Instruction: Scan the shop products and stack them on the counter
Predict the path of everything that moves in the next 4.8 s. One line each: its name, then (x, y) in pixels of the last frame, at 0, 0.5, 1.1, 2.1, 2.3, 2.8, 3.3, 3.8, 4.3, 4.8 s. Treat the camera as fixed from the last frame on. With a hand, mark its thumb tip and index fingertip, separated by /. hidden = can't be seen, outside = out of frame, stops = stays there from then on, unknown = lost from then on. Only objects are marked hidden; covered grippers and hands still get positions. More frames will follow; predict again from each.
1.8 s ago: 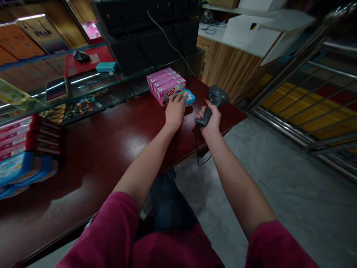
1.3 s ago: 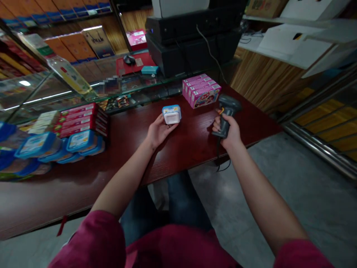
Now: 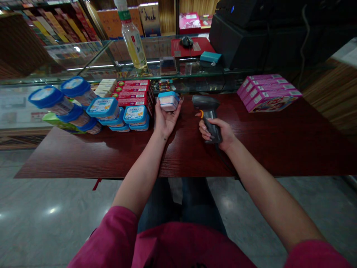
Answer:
black barcode scanner: (209, 115) (208, 117) (212, 113) (212, 114) (212, 114) (284, 112) (316, 121) (264, 118) (220, 111) (218, 110)
small tub with blue lid: (168, 101) (170, 104) (174, 101) (129, 109) (130, 108) stops
pink snack box: (274, 101) (274, 101) (274, 101) (274, 101) (274, 101) (274, 101) (277, 101) (208, 102) (188, 98) (186, 98)
left hand: (159, 100)/(168, 95) (160, 99)/(174, 98) (169, 96)/(170, 93) (135, 117)/(129, 114) (133, 116)/(130, 112) (213, 119)/(222, 108) (257, 107)/(270, 92) (189, 109)/(197, 101) (172, 107)/(178, 97) (171, 107)/(176, 96)
right hand: (205, 120)/(199, 117) (203, 123)/(200, 119) (207, 119)/(203, 115) (208, 119)/(205, 118) (208, 119)/(207, 118) (269, 119)/(271, 115) (305, 118)/(302, 117) (265, 119)/(252, 116) (213, 116)/(212, 111) (210, 116)/(209, 113)

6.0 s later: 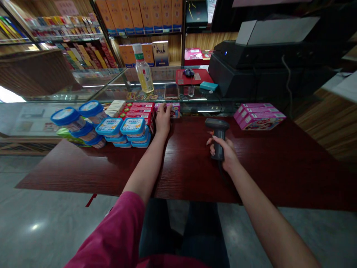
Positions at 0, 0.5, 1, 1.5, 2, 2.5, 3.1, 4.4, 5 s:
black barcode scanner: (219, 134) (278, 136) (308, 141) (285, 140) (213, 137) (211, 138) (213, 138) (288, 137) (290, 135)
pink snack box: (263, 121) (263, 121) (270, 120) (218, 128) (185, 122) (184, 123) (176, 120) (167, 111) (167, 111)
pink snack box: (259, 110) (259, 110) (259, 110) (259, 110) (259, 110) (259, 110) (259, 110) (259, 110) (262, 117)
left hand: (168, 114)/(172, 105) (202, 123)/(207, 114) (251, 127)/(258, 116) (200, 130)/(208, 122) (173, 128)/(176, 119) (172, 128)/(176, 120) (164, 122)/(168, 113) (211, 129)/(222, 119) (244, 125)/(255, 112)
right hand: (212, 136)/(211, 135) (269, 137)/(269, 135) (304, 138)/(296, 137) (275, 140)/(268, 136) (209, 142)/(206, 138) (206, 143)/(205, 139) (209, 141)/(206, 138) (285, 131)/(277, 134) (288, 132)/(280, 133)

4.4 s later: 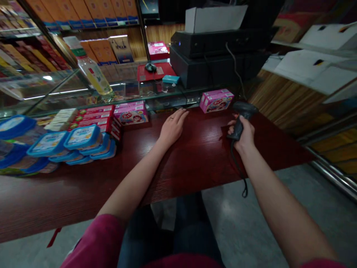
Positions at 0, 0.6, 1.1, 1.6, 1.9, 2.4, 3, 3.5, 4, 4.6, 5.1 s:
black barcode scanner: (242, 118) (243, 116) (238, 119) (168, 136) (171, 135) (174, 134) (185, 129) (242, 112) (243, 110) (232, 118) (197, 135)
pink snack box: (218, 102) (221, 103) (180, 122) (148, 121) (147, 123) (143, 121) (132, 121) (129, 119) stops
pink snack box: (215, 92) (215, 92) (215, 92) (215, 92) (215, 92) (215, 92) (215, 92) (215, 92) (218, 98) (181, 119) (169, 122)
left hand: (179, 123)/(187, 111) (209, 113)/(215, 99) (168, 126)/(172, 117) (138, 130)/(138, 119) (136, 131)/(139, 120) (134, 127)/(134, 116) (136, 125)/(141, 114) (169, 122)/(174, 112) (208, 104)/(213, 93) (168, 124)/(172, 114) (156, 127)/(161, 118)
right hand: (238, 113)/(234, 117) (241, 113)/(236, 115) (245, 117)/(230, 118) (166, 140)/(169, 137) (167, 138)/(172, 136) (171, 138)/(174, 136) (182, 131)/(182, 130) (241, 107)/(237, 112) (244, 105)/(237, 110) (235, 114)/(227, 118) (195, 140)/(193, 138)

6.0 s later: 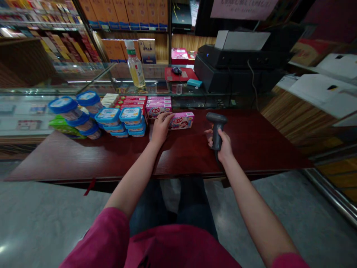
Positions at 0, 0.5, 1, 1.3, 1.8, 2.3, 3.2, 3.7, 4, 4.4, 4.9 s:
black barcode scanner: (217, 127) (207, 120) (206, 121) (207, 121) (208, 122) (206, 125) (207, 131) (261, 124) (259, 123) (258, 123) (250, 124)
pink snack box: (181, 121) (168, 117) (160, 115) (160, 115) (160, 116) (170, 120) (177, 120) (220, 117) (234, 107) (232, 103) (231, 103)
left hand: (169, 119)/(173, 114) (172, 123)/(177, 114) (164, 118)/(168, 112) (163, 118)/(166, 109) (157, 121)/(156, 108) (160, 121)/(163, 115) (169, 125)/(170, 118) (207, 121)/(215, 113) (223, 110)/(230, 104) (223, 106)/(229, 99) (190, 119)/(196, 107)
right hand: (217, 128)/(212, 127) (207, 120)/(203, 121) (207, 121)/(202, 122) (207, 120)/(202, 122) (208, 122)/(203, 123) (206, 128)/(201, 127) (207, 134)/(205, 134) (260, 122)/(255, 126) (259, 122)/(254, 126) (258, 123)/(253, 125) (251, 125)/(245, 125)

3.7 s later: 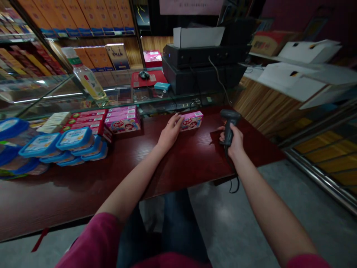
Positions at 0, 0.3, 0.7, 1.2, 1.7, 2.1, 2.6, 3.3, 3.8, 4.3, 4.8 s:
black barcode scanner: (230, 124) (228, 122) (227, 122) (219, 125) (160, 130) (156, 137) (157, 141) (193, 126) (229, 119) (227, 116) (220, 122)
pink snack box: (123, 124) (123, 124) (123, 124) (123, 124) (128, 123) (139, 128) (141, 127) (152, 134) (198, 118) (206, 107) (205, 106)
pink snack box: (190, 121) (206, 107) (203, 104) stops
left hand: (178, 127)/(185, 117) (195, 112)/(201, 104) (194, 108)/(199, 99) (159, 128)/(163, 114) (123, 130)/(121, 118) (133, 130)/(138, 126) (133, 131)/(137, 126) (144, 133)/(147, 126) (186, 122)/(194, 115) (196, 111)/(202, 105) (172, 120)/(174, 107)
right hand: (228, 123)/(226, 126) (227, 122)/(225, 126) (227, 123)/(224, 125) (219, 127)/(216, 126) (162, 127)/(161, 134) (157, 139)/(157, 140) (158, 142)/(158, 145) (190, 130)/(194, 130) (223, 119)/(231, 121) (222, 118)/(229, 119) (215, 124)/(219, 124)

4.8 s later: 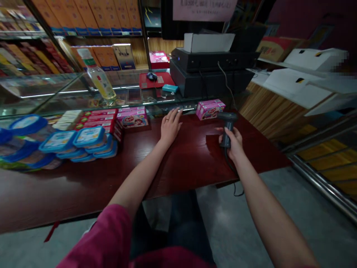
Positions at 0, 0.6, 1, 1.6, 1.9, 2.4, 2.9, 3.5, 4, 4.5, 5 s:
black barcode scanner: (228, 126) (164, 136) (157, 141) (159, 141) (184, 132) (251, 129) (248, 125) (216, 131) (162, 131) (163, 135) (162, 135)
pink snack box: (131, 109) (131, 109) (131, 109) (131, 109) (131, 109) (131, 109) (131, 109) (130, 115) (139, 114) (144, 122) (146, 122)
pink snack box: (133, 119) (135, 119) (144, 128) (144, 127) (147, 132) (212, 129) (216, 114) stops
left hand: (179, 122)/(182, 109) (132, 127)/(132, 115) (138, 128)/(143, 123) (140, 130)/(142, 122) (144, 130)/(145, 125) (204, 132)/(208, 126) (209, 116)/(214, 111) (152, 119)/(147, 105) (133, 122)/(135, 111) (137, 124)/(140, 120) (138, 125)/(140, 122)
right hand: (223, 127)/(226, 127) (160, 143)/(162, 140) (154, 149)/(160, 146) (155, 148)/(159, 144) (179, 138)/(187, 134) (246, 127)/(252, 131) (243, 127)/(249, 129) (214, 135)/(212, 134) (160, 137)/(164, 136) (159, 141)/(166, 138) (159, 142)/(163, 139)

